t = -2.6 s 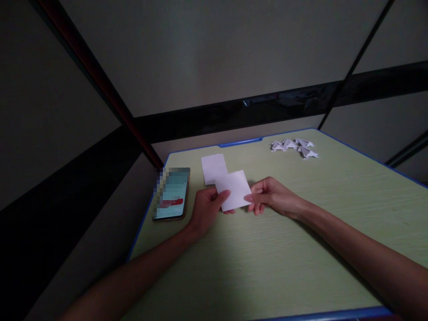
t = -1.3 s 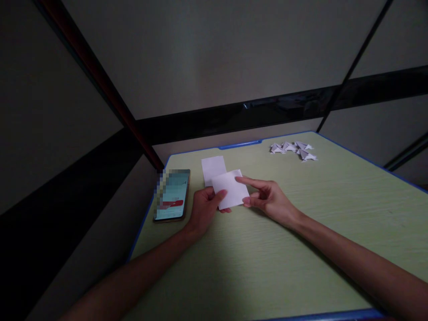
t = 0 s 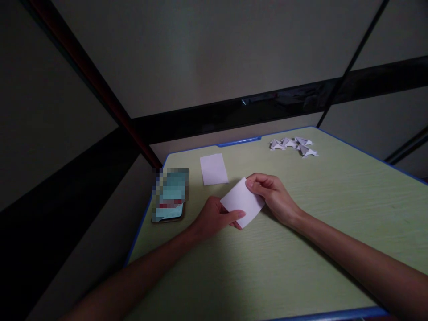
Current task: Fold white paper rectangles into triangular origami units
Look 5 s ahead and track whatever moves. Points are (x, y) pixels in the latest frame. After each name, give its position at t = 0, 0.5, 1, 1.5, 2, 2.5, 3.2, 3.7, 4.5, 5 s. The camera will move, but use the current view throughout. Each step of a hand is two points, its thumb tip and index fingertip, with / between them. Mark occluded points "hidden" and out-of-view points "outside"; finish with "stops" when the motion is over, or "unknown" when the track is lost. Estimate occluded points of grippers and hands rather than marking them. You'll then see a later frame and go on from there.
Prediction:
white paper sheet: (243, 202) (252, 231) (243, 218) (231, 198) (253, 232) (262, 219) (240, 210) (235, 208) (237, 195) (235, 193)
left hand: (245, 214)/(243, 221) (240, 203)/(233, 218) (225, 193)/(219, 207) (210, 185)/(208, 198) (241, 207)/(235, 217) (237, 206)/(232, 217) (236, 199)/(234, 203) (233, 199)/(231, 201) (236, 199)/(239, 204) (227, 191)/(226, 199)
right hand: (245, 182)/(245, 189) (238, 210)/(245, 215) (249, 198)/(253, 204) (258, 176)/(254, 181) (240, 202)/(255, 212) (247, 190)/(260, 200) (241, 186)/(245, 194) (245, 209)/(239, 207) (240, 188)/(244, 193) (243, 185)/(244, 194)

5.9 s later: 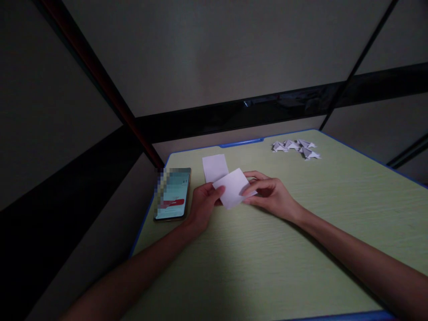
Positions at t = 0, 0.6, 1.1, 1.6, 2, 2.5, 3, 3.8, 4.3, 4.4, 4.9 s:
white paper sheet: (233, 188) (242, 190) (241, 192) (240, 194) (240, 194) (240, 193) (240, 194) (240, 205) (241, 205) (240, 206) (242, 211)
left hand: (227, 187)/(227, 189) (233, 190)/(238, 194) (240, 194)/(241, 194) (237, 194)/(239, 196) (237, 194)/(238, 197) (238, 194)/(238, 196) (237, 194)/(238, 199) (244, 202)/(244, 213) (243, 202)/(242, 213) (244, 204)/(242, 215) (246, 209)/(242, 226)
right hand: (244, 202)/(243, 196) (244, 189)/(249, 190) (244, 190)/(251, 194) (244, 187)/(249, 191) (246, 186)/(250, 190) (245, 187)/(250, 191) (246, 187)/(255, 191) (241, 194)/(253, 198) (241, 198)/(257, 185) (242, 199)/(257, 184) (238, 200)/(247, 189)

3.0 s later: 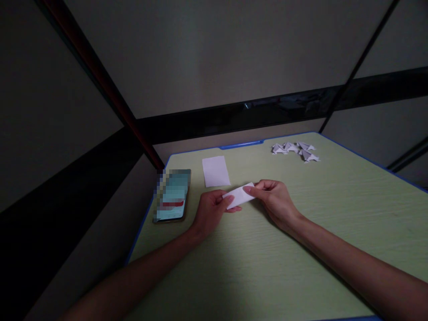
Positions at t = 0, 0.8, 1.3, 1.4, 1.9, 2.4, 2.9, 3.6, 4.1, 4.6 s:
white paper sheet: (239, 196) (239, 207) (240, 207) (239, 208) (241, 213) (240, 207) (238, 204) (232, 200) (226, 192) (233, 195)
left hand: (236, 196)/(237, 201) (243, 204)/(243, 215) (242, 204)/(241, 215) (243, 206)/(241, 218) (245, 212)/(241, 228) (245, 206)/(245, 219) (241, 203)/(244, 217) (234, 197)/(235, 212) (228, 191)/(227, 207) (238, 200)/(232, 206)
right hand: (245, 189)/(254, 193) (240, 197)/(252, 200) (240, 200)/(256, 187) (241, 201)/(256, 187) (237, 202)/(246, 192) (238, 195)/(250, 206) (241, 189)/(247, 207) (232, 200)/(231, 211) (232, 200)/(240, 212) (244, 186)/(246, 197)

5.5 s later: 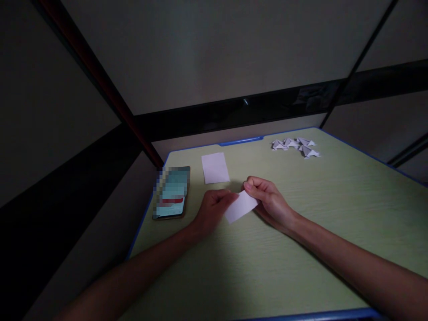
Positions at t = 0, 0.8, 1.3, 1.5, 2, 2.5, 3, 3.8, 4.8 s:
white paper sheet: (241, 206) (237, 213) (241, 212) (243, 212) (236, 200) (238, 198) (239, 199) (242, 192) (237, 194)
left hand: (237, 194)/(225, 209) (234, 190)/(230, 206) (239, 195)/(232, 207) (237, 193)/(235, 205) (227, 186)/(227, 198) (234, 192)/(233, 204) (238, 193)/(238, 204) (243, 203)/(241, 210) (230, 192)/(235, 207)
right hand: (244, 183)/(254, 196) (246, 199)/(254, 209) (243, 198)/(256, 208) (249, 195)/(258, 207) (250, 185)/(260, 201) (245, 185)/(256, 184) (240, 206)/(234, 183) (240, 198)/(235, 181) (248, 193)/(243, 172)

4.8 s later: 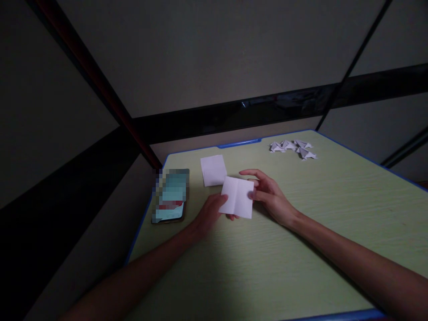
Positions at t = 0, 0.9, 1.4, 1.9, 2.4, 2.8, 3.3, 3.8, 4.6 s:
white paper sheet: (237, 197) (233, 192) (232, 197) (227, 193) (232, 195) (235, 195) (238, 199) (238, 198) (239, 194)
left hand: (229, 195)/(235, 210) (222, 183)/(233, 200) (233, 197)/(231, 194) (230, 197)/(225, 187) (233, 194)/(233, 200) (237, 201)/(239, 211) (236, 206)/(239, 214) (238, 204)/(240, 213) (240, 200)/(242, 207)
right hand: (248, 196)/(242, 175) (241, 190)/(244, 189) (241, 193)/(238, 194) (237, 206)/(230, 203) (236, 204)/(239, 205) (239, 192)/(247, 199) (239, 197)/(246, 202) (239, 195)/(246, 201) (239, 192)/(246, 198)

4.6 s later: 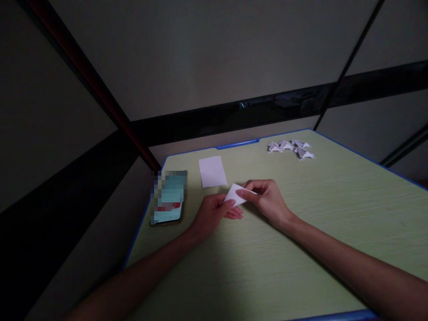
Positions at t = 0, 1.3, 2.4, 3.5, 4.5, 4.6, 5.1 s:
white paper sheet: (236, 195) (230, 189) (227, 195) (239, 204) (248, 214) (250, 216) (235, 212)
left hand: (237, 200)/(239, 207) (227, 192)/(232, 199) (222, 190)/(225, 196) (237, 204)/(241, 208) (244, 211)/(242, 228) (243, 211)/(237, 228) (231, 199)/(225, 215)
right hand: (236, 193)/(243, 199) (243, 185)/(250, 184) (237, 191)/(237, 190) (237, 189)/(243, 203) (239, 188)/(247, 202) (235, 191)/(248, 205) (229, 197)/(240, 206)

